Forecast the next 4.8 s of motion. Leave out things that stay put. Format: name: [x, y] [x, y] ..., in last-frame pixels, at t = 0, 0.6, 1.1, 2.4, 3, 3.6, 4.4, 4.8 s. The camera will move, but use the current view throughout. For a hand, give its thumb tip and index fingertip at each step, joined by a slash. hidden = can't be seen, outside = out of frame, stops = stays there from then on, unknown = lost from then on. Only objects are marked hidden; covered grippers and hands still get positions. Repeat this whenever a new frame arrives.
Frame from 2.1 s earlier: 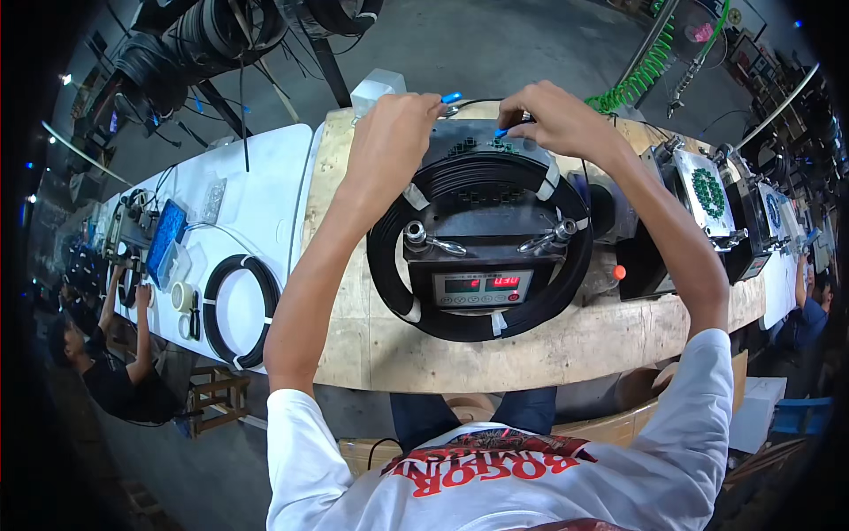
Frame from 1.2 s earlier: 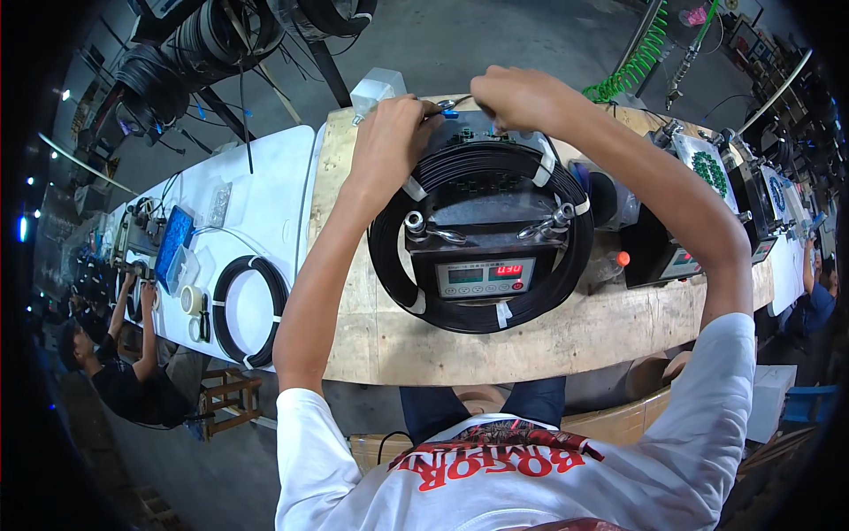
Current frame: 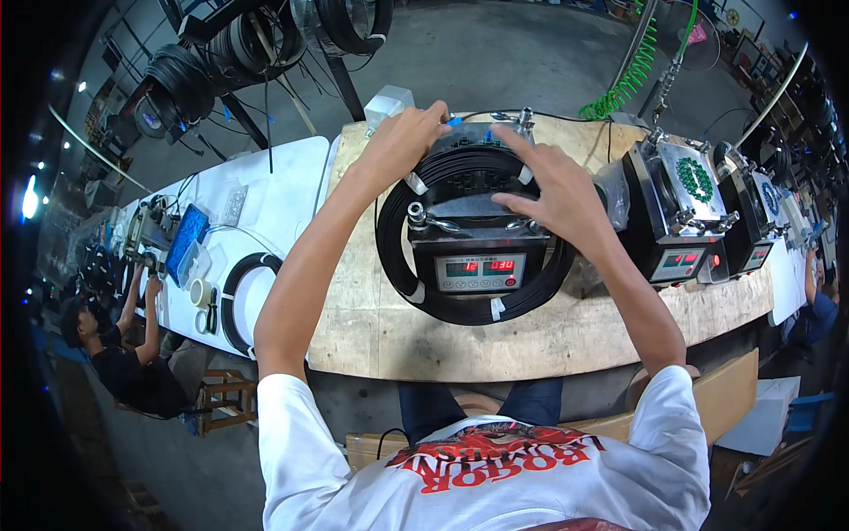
metal clamp lever: [505, 118] [505, 118] [505, 118] hidden hidden [516, 114] [532, 113] [540, 114]
left hand: [448, 128]/[440, 125] [457, 135]/[451, 133] [461, 137]/[445, 138] [458, 138]/[457, 128] [456, 132]/[460, 121] [462, 137]/[463, 125] [473, 144]/[480, 126] [472, 143]/[481, 126]
right hand: [506, 191]/[506, 127] [515, 176]/[533, 128] [562, 177]/[553, 174] [490, 138]/[488, 120] [492, 136]/[487, 122] [492, 109]/[515, 106] [520, 98]/[519, 98] [528, 101]/[522, 96]

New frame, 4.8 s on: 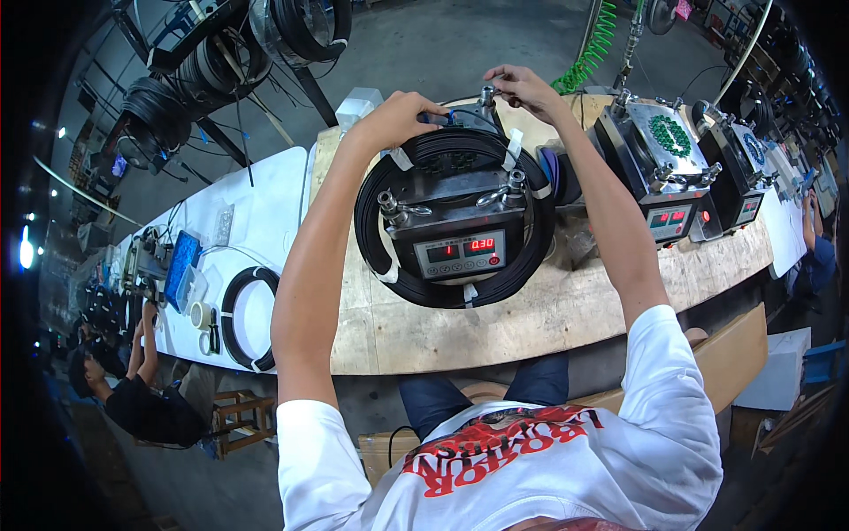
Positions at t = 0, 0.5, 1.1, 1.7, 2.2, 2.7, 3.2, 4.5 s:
metal clamp lever: [415, 211] [415, 211] [415, 211] [415, 211] [415, 211] [405, 228] [382, 215] [376, 212]
metal clamp lever: [494, 198] [494, 198] [494, 198] [494, 198] [494, 198] [495, 194] [494, 191] [525, 198]
left hand: [438, 131]/[446, 113] [423, 81]/[427, 75] [387, 99]/[385, 107] [371, 104]/[367, 101] [366, 115]/[360, 106] [424, 207]/[406, 207] [369, 202]/[362, 200] [366, 210]/[365, 208]
right hand: [491, 83]/[485, 80] [501, 75]/[497, 65] [522, 120]/[510, 111] [531, 120]/[516, 116] [534, 124]/[523, 115] [531, 183]/[522, 169] [528, 195]/[527, 175] [531, 201]/[542, 191]

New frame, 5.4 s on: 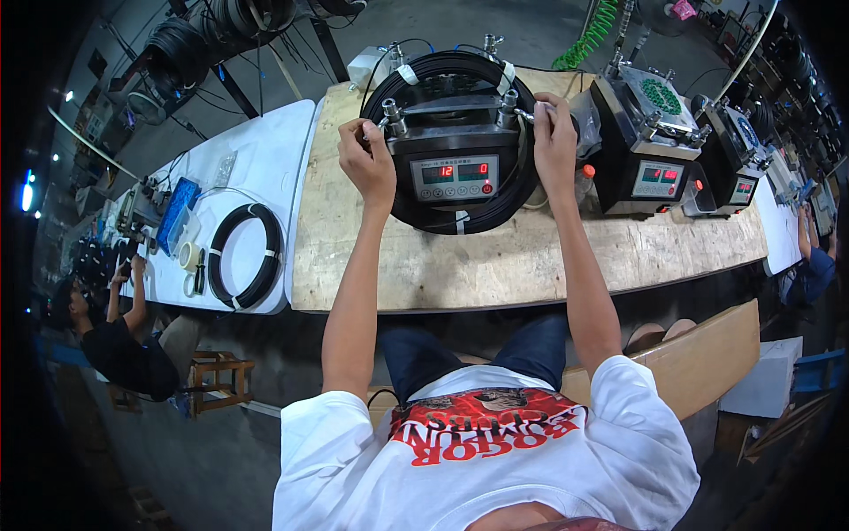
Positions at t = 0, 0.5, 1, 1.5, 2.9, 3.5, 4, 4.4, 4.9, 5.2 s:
left hand: [371, 122]/[369, 128] [372, 121]/[368, 125] [373, 123]/[369, 126] [371, 121]/[369, 123] [350, 162]/[348, 156] [370, 194]/[366, 188] [364, 173]/[361, 167] [377, 133]/[368, 130] [375, 139]/[374, 126] [347, 87]/[351, 91]
right hand: [537, 107]/[542, 100] [545, 104]/[548, 92] [535, 111]/[544, 98] [513, 188]/[532, 140] [504, 197]/[512, 180] [501, 191]/[514, 191] [513, 168]/[546, 142] [529, 119]/[542, 116] [528, 118]/[537, 123] [539, 81]/[543, 91]

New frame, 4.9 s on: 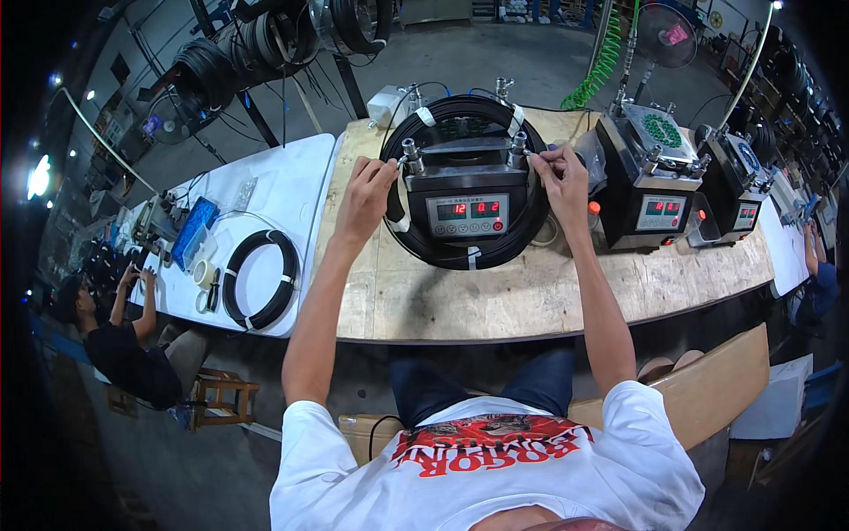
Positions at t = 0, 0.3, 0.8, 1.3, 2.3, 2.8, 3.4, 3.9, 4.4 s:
left hand: [393, 176]/[393, 164] [369, 125]/[372, 129] [398, 87]/[392, 99] [404, 93]/[405, 94] [406, 92]/[414, 89] stops
right hand: [535, 158]/[544, 162] [545, 123]/[549, 131] [509, 70]/[505, 79] [503, 69]/[498, 80] [502, 69]/[493, 77] stops

